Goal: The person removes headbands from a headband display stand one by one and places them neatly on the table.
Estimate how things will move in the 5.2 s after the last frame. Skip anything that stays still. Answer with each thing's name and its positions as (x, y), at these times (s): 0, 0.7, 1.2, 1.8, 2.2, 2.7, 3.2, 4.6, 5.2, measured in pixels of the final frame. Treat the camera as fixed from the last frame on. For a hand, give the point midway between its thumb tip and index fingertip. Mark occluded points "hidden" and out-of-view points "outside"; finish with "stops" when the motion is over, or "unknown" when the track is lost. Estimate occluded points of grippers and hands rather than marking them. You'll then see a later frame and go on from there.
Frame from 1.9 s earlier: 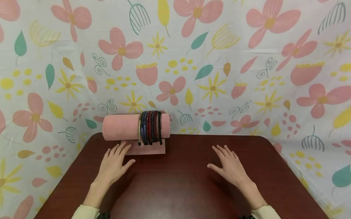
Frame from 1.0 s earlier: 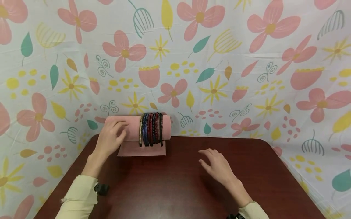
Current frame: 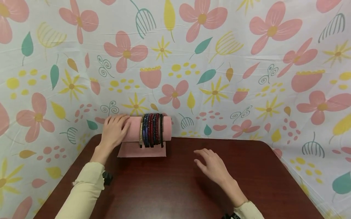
black headband: (162, 128) (162, 128) (162, 128) (162, 128) (161, 128) (162, 126) (164, 125) (171, 125) (185, 127)
right hand: (200, 156) (190, 149) (179, 140) (168, 133) (167, 130) (168, 130) (173, 130) (181, 133) (184, 136)

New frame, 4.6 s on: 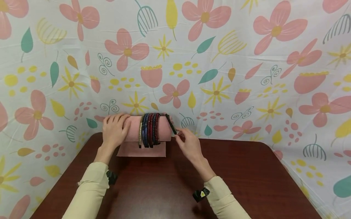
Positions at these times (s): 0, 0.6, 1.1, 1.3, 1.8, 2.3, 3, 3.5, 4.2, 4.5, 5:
black headband: (171, 125) (186, 127) (188, 137) (188, 139) (186, 145) (185, 152) (184, 154) stops
right hand: (181, 133) (184, 137) (182, 144) (182, 145) (179, 149) (178, 154) (177, 155) (178, 152) (171, 147) (168, 145) (164, 140)

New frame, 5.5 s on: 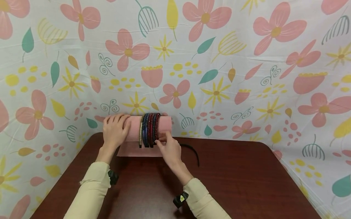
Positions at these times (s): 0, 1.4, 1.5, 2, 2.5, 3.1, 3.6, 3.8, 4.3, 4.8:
dark brown headband: (157, 128) (176, 127) (179, 127) (190, 129) (200, 134) (210, 142) (214, 149) (214, 151) (213, 153) (213, 154)
right hand: (163, 137) (176, 138) (178, 138) (188, 140) (196, 143) (205, 148) (207, 153) (207, 154) (205, 153) (203, 152)

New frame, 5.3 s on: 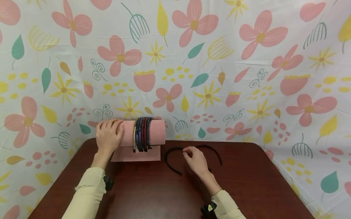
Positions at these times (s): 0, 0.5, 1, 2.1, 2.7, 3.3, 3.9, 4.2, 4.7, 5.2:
dark blue headband: (148, 132) (148, 132) (148, 132) (148, 132) (149, 132) (154, 131) (168, 129) (180, 130) (192, 132) (205, 135)
right hand: (189, 153) (177, 150) (165, 149) (155, 148) (157, 148) (163, 146) (174, 143) (183, 143) (193, 144) (206, 146)

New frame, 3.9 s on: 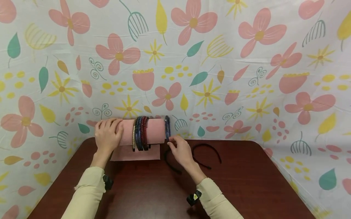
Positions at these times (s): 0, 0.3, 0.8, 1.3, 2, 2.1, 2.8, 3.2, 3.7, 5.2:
dark blue headband: (168, 128) (180, 128) (191, 130) (204, 134) (217, 139) (219, 140) (227, 148) (229, 150) stops
right hand: (174, 141) (182, 141) (193, 142) (205, 145) (218, 149) (220, 150) (226, 154) (227, 155) (227, 154) (220, 151)

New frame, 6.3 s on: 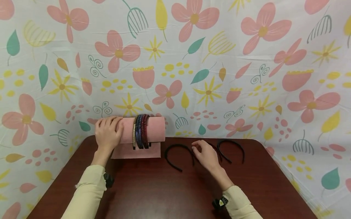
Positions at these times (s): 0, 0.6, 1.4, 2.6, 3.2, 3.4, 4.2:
red headband: (146, 129) (146, 129) (146, 129) (146, 129) (147, 129) (149, 129) (164, 127)
right hand: (198, 147) (186, 146) (169, 144) (151, 144) (155, 144) (157, 144) (171, 142)

